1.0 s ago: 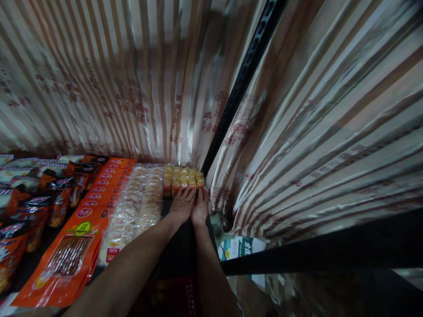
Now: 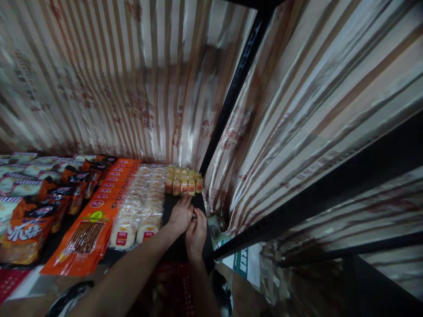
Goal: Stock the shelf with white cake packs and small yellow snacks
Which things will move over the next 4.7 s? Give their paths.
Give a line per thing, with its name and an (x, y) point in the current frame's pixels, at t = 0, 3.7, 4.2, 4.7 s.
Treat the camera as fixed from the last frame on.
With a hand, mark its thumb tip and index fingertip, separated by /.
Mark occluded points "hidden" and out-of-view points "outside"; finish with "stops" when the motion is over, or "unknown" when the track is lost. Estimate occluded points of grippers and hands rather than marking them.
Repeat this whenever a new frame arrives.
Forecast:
small yellow snack pack: hidden (138, 311) (147, 307) (160, 295)
left hand: (193, 213)/(193, 207) (123, 314)/(134, 304) (133, 308)/(141, 299) (149, 310)/(157, 298)
right hand: (196, 222)/(194, 209) outside/(140, 309) (153, 315)/(149, 304) (165, 307)/(166, 289)

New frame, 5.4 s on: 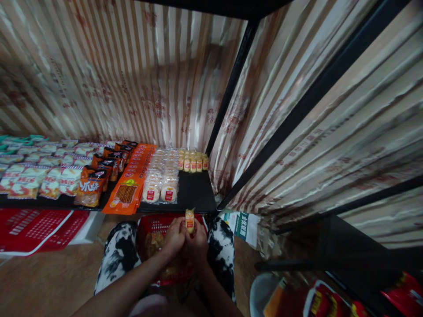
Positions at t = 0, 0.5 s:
small yellow snack pack: (190, 221) (195, 205)
left hand: (183, 224)/(188, 220) (190, 213)/(193, 208)
right hand: (187, 227)/(192, 219) (193, 212)/(198, 206)

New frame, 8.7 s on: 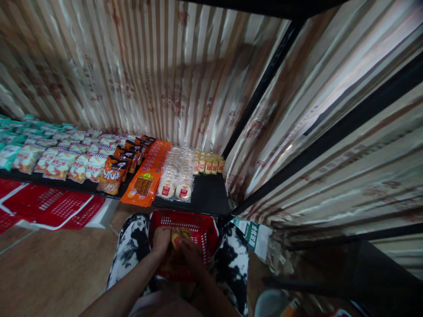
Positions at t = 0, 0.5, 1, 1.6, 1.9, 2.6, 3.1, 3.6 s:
small yellow snack pack: (176, 240) (181, 243) (191, 241) (193, 220) (194, 220) (200, 208) (206, 199) (208, 193)
left hand: (170, 229)/(173, 236) (179, 234)/(179, 238) (185, 245)/(185, 242) (191, 228)/(191, 225) (191, 226)/(191, 223) (197, 215)/(196, 212) (203, 206)/(205, 204) (208, 200)/(206, 196)
right hand: (179, 240)/(175, 244) (182, 240)/(180, 244) (192, 228)/(194, 224) (195, 220)/(196, 216) unknown

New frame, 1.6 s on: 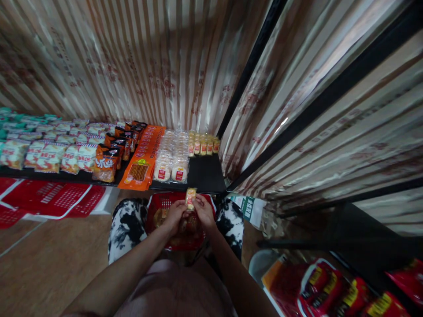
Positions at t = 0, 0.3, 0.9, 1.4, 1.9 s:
small yellow snack pack: (190, 199) (191, 198) (197, 187) (202, 179) (203, 174)
left hand: (189, 206)/(188, 203) (188, 205)/(188, 202) (193, 194)/(193, 191) (199, 185)/(201, 183) (203, 180)/(202, 176)

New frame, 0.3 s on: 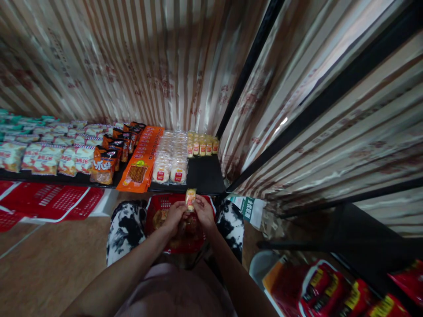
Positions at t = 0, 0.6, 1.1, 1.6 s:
small yellow snack pack: (190, 200) (196, 189) (202, 180) (203, 174)
left hand: (187, 206)/(188, 204) (193, 195)/(192, 192) (199, 186)/(200, 184) (203, 181)/(201, 177)

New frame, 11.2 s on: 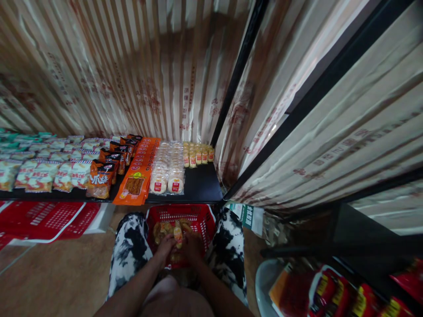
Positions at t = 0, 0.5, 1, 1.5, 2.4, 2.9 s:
small yellow snack pack: (178, 235) (183, 230) (189, 223) (193, 215) (204, 193) (205, 186)
left hand: (179, 240)/(177, 237) (181, 235)/(182, 230) (186, 228)/(187, 223) (190, 221)/(190, 219) (198, 199)/(201, 190) (202, 191)/(202, 184)
right hand: (185, 239)/(180, 240) (190, 233)/(184, 233) (193, 231)/(189, 224) (196, 223)/(193, 215) (203, 200)/(206, 190) (204, 192)/(207, 185)

